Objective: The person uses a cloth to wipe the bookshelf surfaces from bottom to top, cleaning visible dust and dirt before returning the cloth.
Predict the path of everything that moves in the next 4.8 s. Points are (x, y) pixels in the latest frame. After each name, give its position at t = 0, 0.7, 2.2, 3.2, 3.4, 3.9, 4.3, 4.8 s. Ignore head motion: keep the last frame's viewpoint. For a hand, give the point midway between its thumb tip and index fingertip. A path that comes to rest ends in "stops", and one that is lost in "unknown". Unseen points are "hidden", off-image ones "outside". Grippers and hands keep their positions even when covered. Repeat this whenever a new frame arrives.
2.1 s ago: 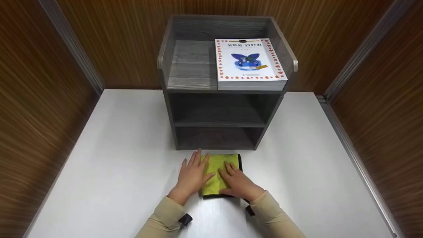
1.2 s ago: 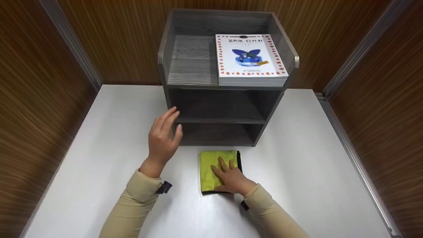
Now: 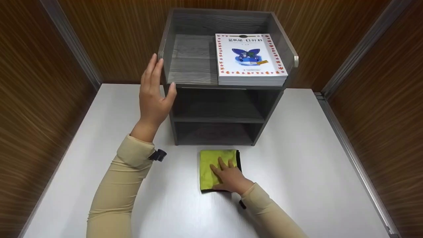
yellow-green cloth with black edging: (219, 171) (218, 162) (210, 138) (230, 136) (221, 136) (194, 138) (200, 138) (225, 136)
left hand: (171, 71) (170, 60) stops
right hand: (215, 175) (217, 164) (203, 138) (222, 136) (211, 137) (185, 139) (190, 138) (216, 134)

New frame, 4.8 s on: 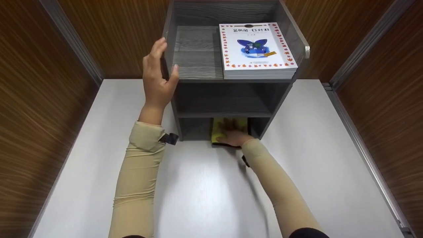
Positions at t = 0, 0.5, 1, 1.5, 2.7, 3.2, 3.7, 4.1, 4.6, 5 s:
yellow-green cloth with black edging: (231, 130) (238, 130) (229, 130) (205, 130) (200, 130) (200, 130) (206, 129) (224, 126) stops
left hand: (175, 55) (174, 56) (176, 59) (177, 57) (185, 51) (185, 55) (186, 53) stops
right hand: (221, 128) (229, 127) (220, 127) (195, 129) (190, 129) (190, 130) (196, 128) (215, 124) unknown

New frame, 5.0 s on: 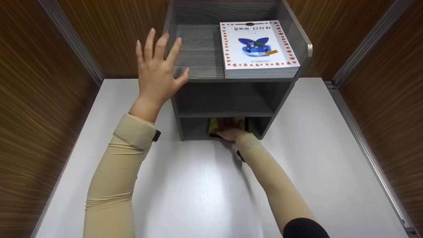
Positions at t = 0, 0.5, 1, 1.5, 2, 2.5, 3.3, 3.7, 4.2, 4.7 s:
yellow-green cloth with black edging: (227, 125) (202, 125) (213, 122) (234, 120) (238, 126) (238, 127) (235, 120) (238, 124) (239, 130) (221, 130)
right hand: (218, 122) (192, 124) (207, 117) (234, 115) (231, 123) (231, 123) (233, 114) (230, 120) (231, 127) (212, 128)

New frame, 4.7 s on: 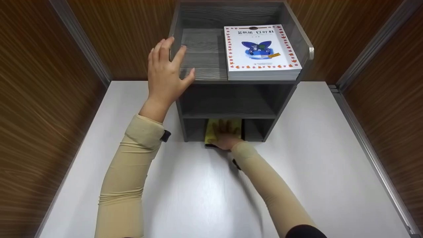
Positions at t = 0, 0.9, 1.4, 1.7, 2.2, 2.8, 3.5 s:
yellow-green cloth with black edging: (224, 132) (207, 133) (230, 132) (242, 132) (242, 132) (221, 133) (207, 135)
right hand: (216, 130) (198, 133) (221, 131) (233, 130) (234, 131) (211, 133) (199, 127)

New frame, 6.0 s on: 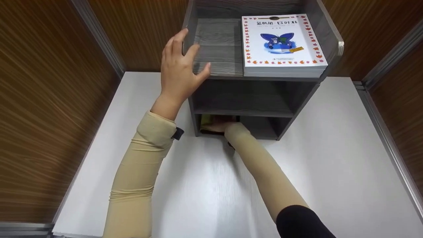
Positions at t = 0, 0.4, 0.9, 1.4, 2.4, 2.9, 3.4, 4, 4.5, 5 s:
yellow-green cloth with black edging: hidden (215, 126) (228, 130) (257, 134) (256, 134) (228, 134) (209, 131) (198, 132) stops

